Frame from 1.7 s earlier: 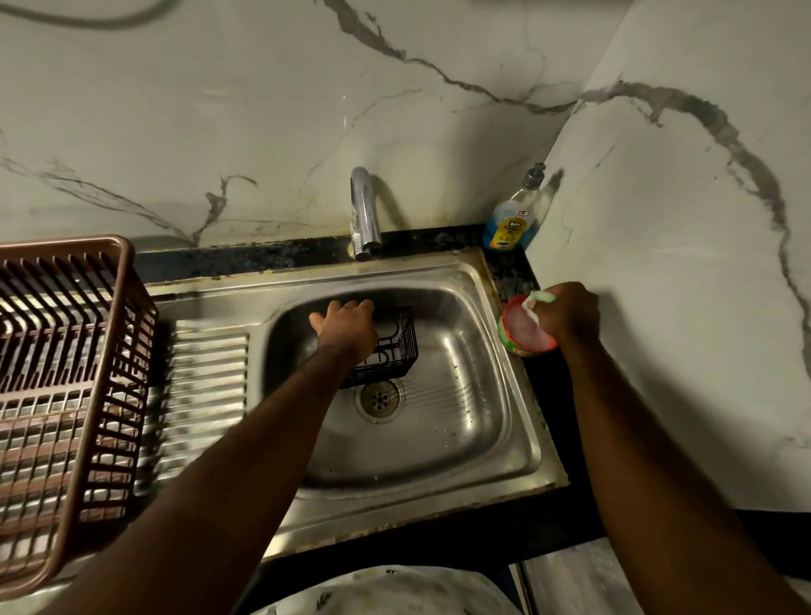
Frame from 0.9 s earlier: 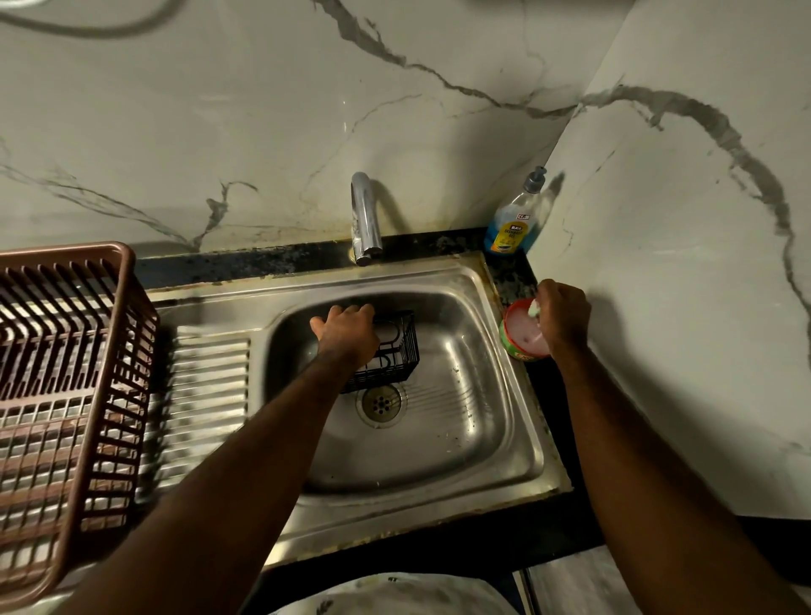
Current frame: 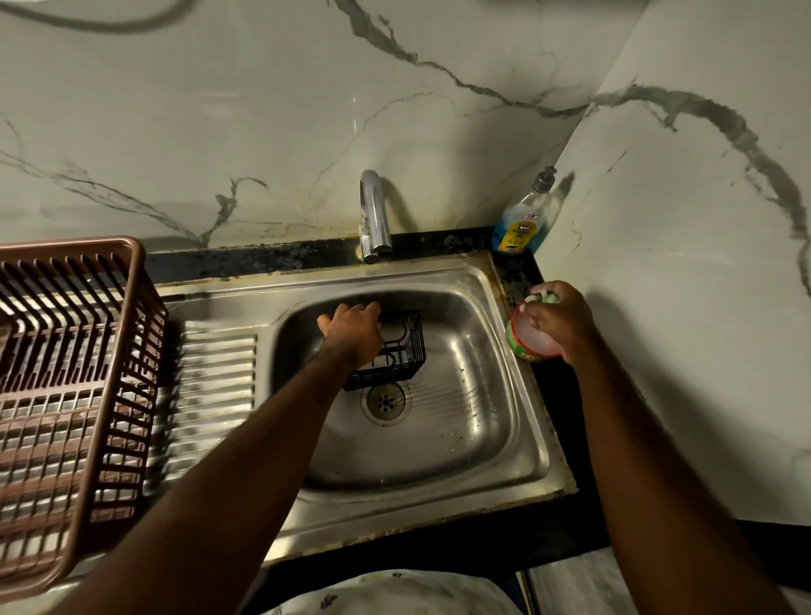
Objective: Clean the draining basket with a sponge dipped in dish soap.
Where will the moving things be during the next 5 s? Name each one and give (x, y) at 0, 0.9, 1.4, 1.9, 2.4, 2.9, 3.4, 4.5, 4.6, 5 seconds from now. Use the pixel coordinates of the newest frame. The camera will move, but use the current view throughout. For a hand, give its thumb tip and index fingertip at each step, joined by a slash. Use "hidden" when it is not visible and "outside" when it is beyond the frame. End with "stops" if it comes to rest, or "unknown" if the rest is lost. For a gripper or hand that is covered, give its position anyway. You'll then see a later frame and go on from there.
black wire basket: (385, 347) (383, 361) (410, 386) (419, 407) (410, 420) (415, 423) (427, 417) (421, 413) (422, 413) (427, 418)
green sponge: (544, 299) (533, 305) (479, 331) (475, 358) (432, 351) (415, 368) (425, 366) (435, 355) stops
left hand: (376, 330)/(378, 314) (399, 338)/(383, 341) (405, 341)/(398, 357) (421, 365)/(415, 385) (406, 385)/(404, 399) (402, 398)/(399, 406) (405, 395)/(396, 409) (399, 394)/(394, 405) (400, 390)/(394, 398) (439, 372)/(428, 377)
right hand: (521, 305)/(530, 297) (527, 319)/(542, 300) (478, 341)/(489, 321) (474, 367)/(485, 350) (432, 360)/(434, 334) (440, 372)/(414, 359) (447, 367)/(421, 366) (435, 350)/(428, 356) (433, 352)/(426, 357) (428, 351)/(423, 355)

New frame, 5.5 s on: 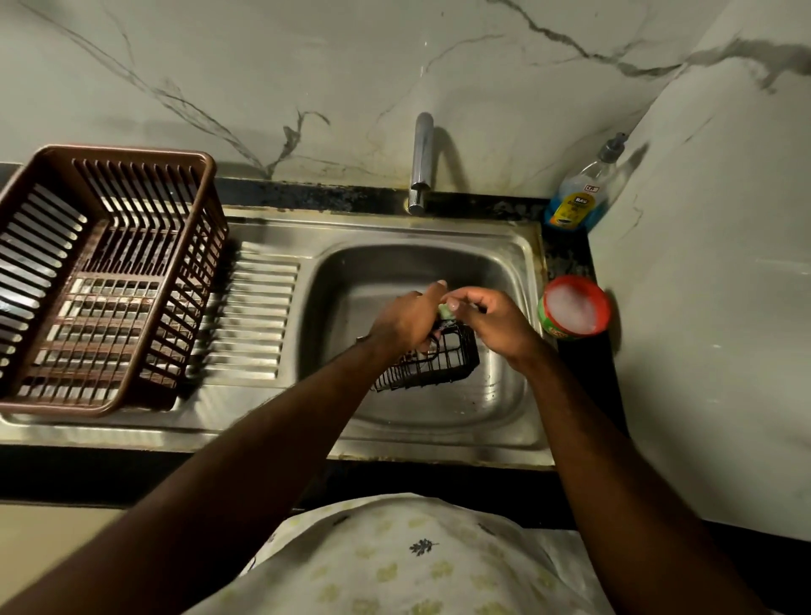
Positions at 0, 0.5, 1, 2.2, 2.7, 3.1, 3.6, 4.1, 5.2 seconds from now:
black wire basket: (427, 354) (418, 366) (404, 351) (405, 340) (399, 344) (414, 352) (422, 353) (408, 338) (407, 311)
green sponge: (447, 311) (424, 314) (446, 319) (477, 289) (460, 287) (450, 292) (446, 290) (443, 271) (445, 267)
left hand: (438, 278)/(442, 325) (381, 256)/(392, 295) (355, 249)/(379, 277) (318, 252)/(336, 280) (319, 257)/(333, 285) (390, 277)/(369, 326) (414, 269)/(401, 322) (420, 252)/(419, 308) (388, 252)/(393, 269)
right hand: (450, 302)/(440, 299) (422, 310)/(416, 304) (442, 321)/(438, 311) (478, 275)/(469, 275) (458, 265)/(454, 270) (428, 282)/(436, 277) (424, 281)/(431, 278) (436, 260)/(430, 255) (442, 275)/(444, 264)

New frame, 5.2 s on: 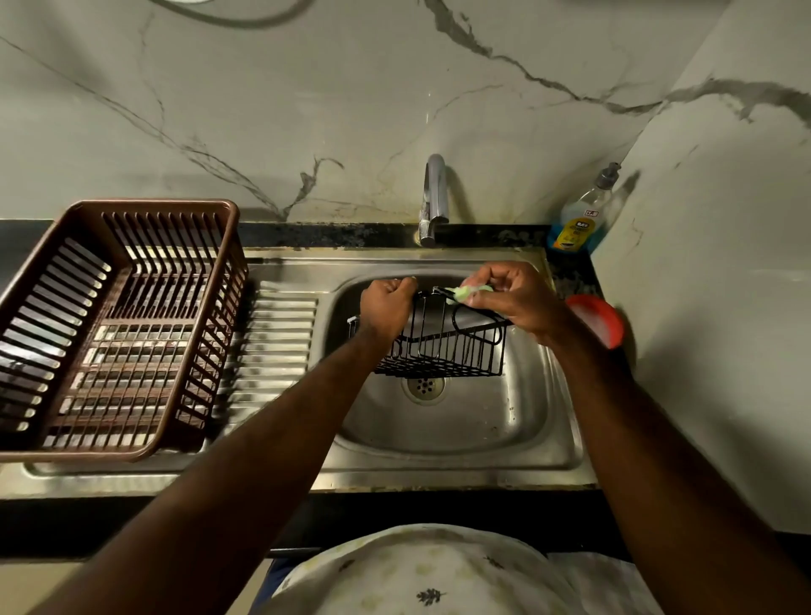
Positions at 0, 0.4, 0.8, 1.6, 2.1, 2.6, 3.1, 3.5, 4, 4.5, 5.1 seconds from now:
black wire basket: (431, 337) (431, 342) (431, 348) (418, 351) (422, 353) (427, 355) (433, 354) (439, 354) (426, 343) (433, 346) (421, 343)
green sponge: (468, 293) (455, 296) (476, 290) (455, 283) (461, 279) (475, 275) (441, 299) (444, 303) (490, 324) (443, 301) (505, 345)
left hand: (409, 282)/(415, 298) (398, 284)/(406, 294) (380, 289)/(396, 300) (370, 265)/(381, 287) (427, 252)/(412, 303) (460, 250)/(438, 311) (428, 243)/(422, 302) (420, 248)/(410, 299) (407, 258)/(388, 293) (407, 264)/(396, 283) (372, 269)/(382, 286)
right hand: (465, 300)/(466, 291) (453, 306)/(455, 290) (478, 269)/(472, 272) (458, 254)/(459, 265) (479, 254)/(474, 270) (492, 253)/(483, 260) (438, 289)/(438, 288) (438, 304)/(442, 296) (483, 330)/(479, 323) (434, 302)/(433, 297) (500, 328)/(494, 326)

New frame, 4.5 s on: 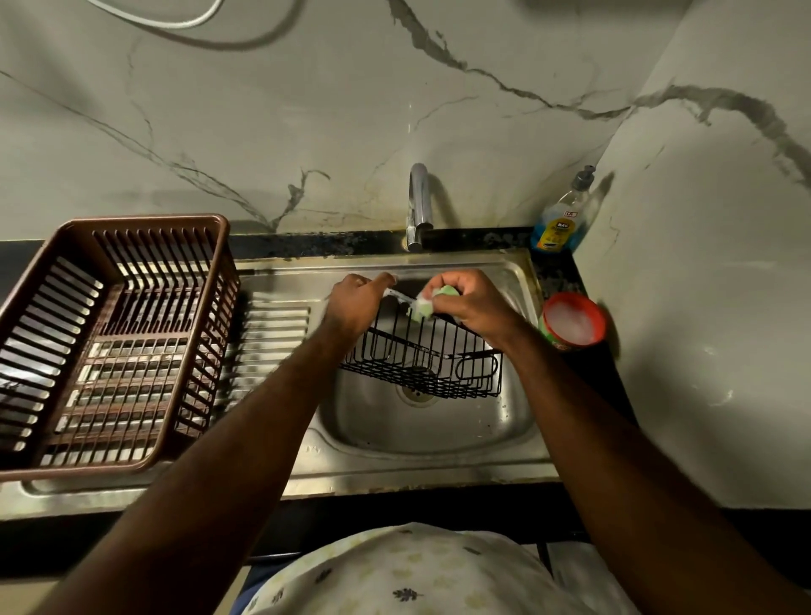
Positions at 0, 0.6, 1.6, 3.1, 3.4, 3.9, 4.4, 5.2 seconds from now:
black wire basket: (423, 347) (412, 344) (406, 354) (426, 386) (425, 392) stops
green sponge: (431, 303) (493, 344) (497, 311) (461, 340) (461, 361) (460, 354) (472, 372) (458, 381)
left hand: (395, 269)/(385, 289) (361, 276)/(371, 291) (375, 284)/(384, 300) (447, 319)/(430, 354) (449, 325)/(432, 356) (446, 327)/(427, 363) (454, 331)/(430, 364) (452, 326)/(431, 358)
right hand: (423, 305)/(421, 300) (488, 328)/(482, 325) (493, 304)/(498, 292) (449, 346)/(452, 333) (451, 366)/(454, 360) (450, 361)/(451, 352) (462, 379)/(460, 367) (467, 387)/(451, 375)

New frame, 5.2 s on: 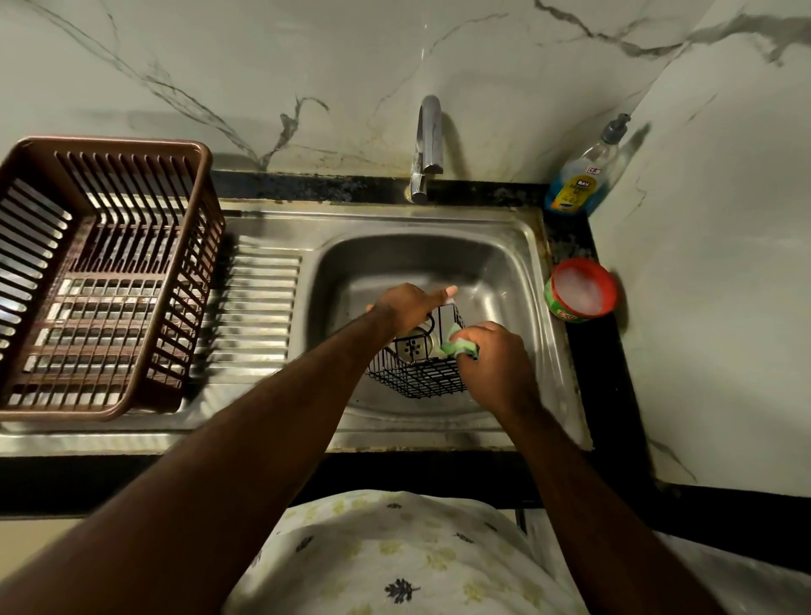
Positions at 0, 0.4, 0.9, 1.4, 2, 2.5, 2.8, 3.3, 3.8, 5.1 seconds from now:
black wire basket: (417, 354) (415, 355) (412, 354) (400, 357) (404, 357) (409, 353) (407, 353) (399, 362) (436, 324) (421, 313)
green sponge: (459, 346) (452, 328) (461, 333) (418, 333) (414, 331) (415, 367) (444, 360) (442, 334) (420, 320) (428, 343)
left hand: (456, 288)/(431, 320) (449, 287)/(429, 313) (424, 308)/(415, 323) (403, 306)/(397, 329) (411, 306)/(400, 339) (401, 303)/(388, 332) (405, 302)/(389, 328) (410, 307)/(391, 332) (417, 277)/(405, 311) (391, 270)/(385, 305)
right hand: (468, 353)/(451, 340) (459, 333)/(450, 313) (463, 338)/(464, 318) (430, 331)/(417, 324) (428, 331)/(418, 316) (419, 369)/(411, 350) (442, 362)/(441, 341) (436, 342)/(449, 320) (437, 323)/(422, 303) (431, 342)/(424, 334)

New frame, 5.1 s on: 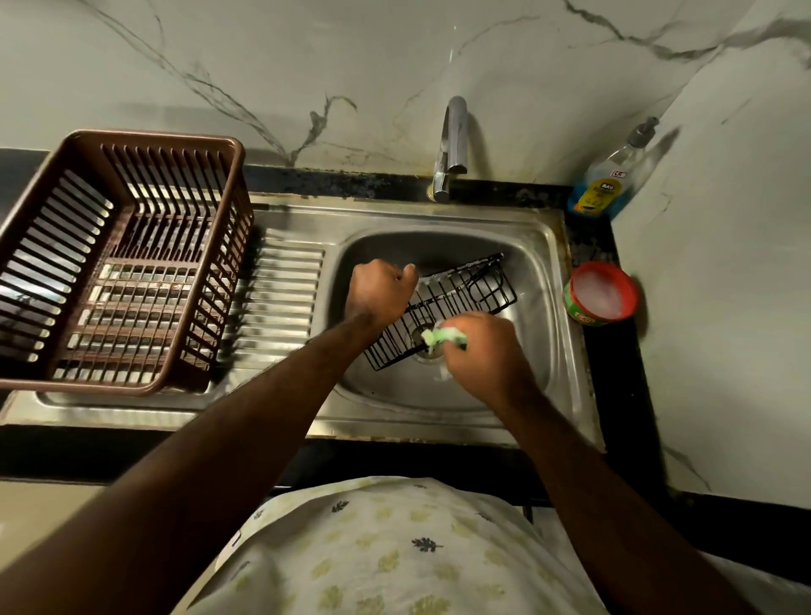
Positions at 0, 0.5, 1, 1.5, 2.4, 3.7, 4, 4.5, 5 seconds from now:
black wire basket: (437, 308) (440, 309) (436, 313) (440, 310) (430, 303) (429, 296) (435, 299) (442, 296) (440, 289)
green sponge: (444, 337) (450, 324) (449, 330) (455, 299) (490, 303) (464, 309) (462, 287) (497, 269) (483, 272)
left hand: (410, 265)/(403, 299) (408, 267)/(404, 300) (406, 270)/(402, 302) (409, 267)/(405, 300) (400, 259)/(400, 289) (403, 253)/(403, 280) (404, 254)/(406, 278) (414, 246)/(414, 269) (406, 239)/(408, 264)
right hand: (447, 336)/(440, 328) (445, 316)/(440, 320) (441, 323)/(438, 326) (453, 296)/(450, 297) (488, 293)/(484, 281) (460, 310)/(455, 308) (458, 286)/(453, 273) (502, 254)/(493, 248) (479, 272)/(475, 264)

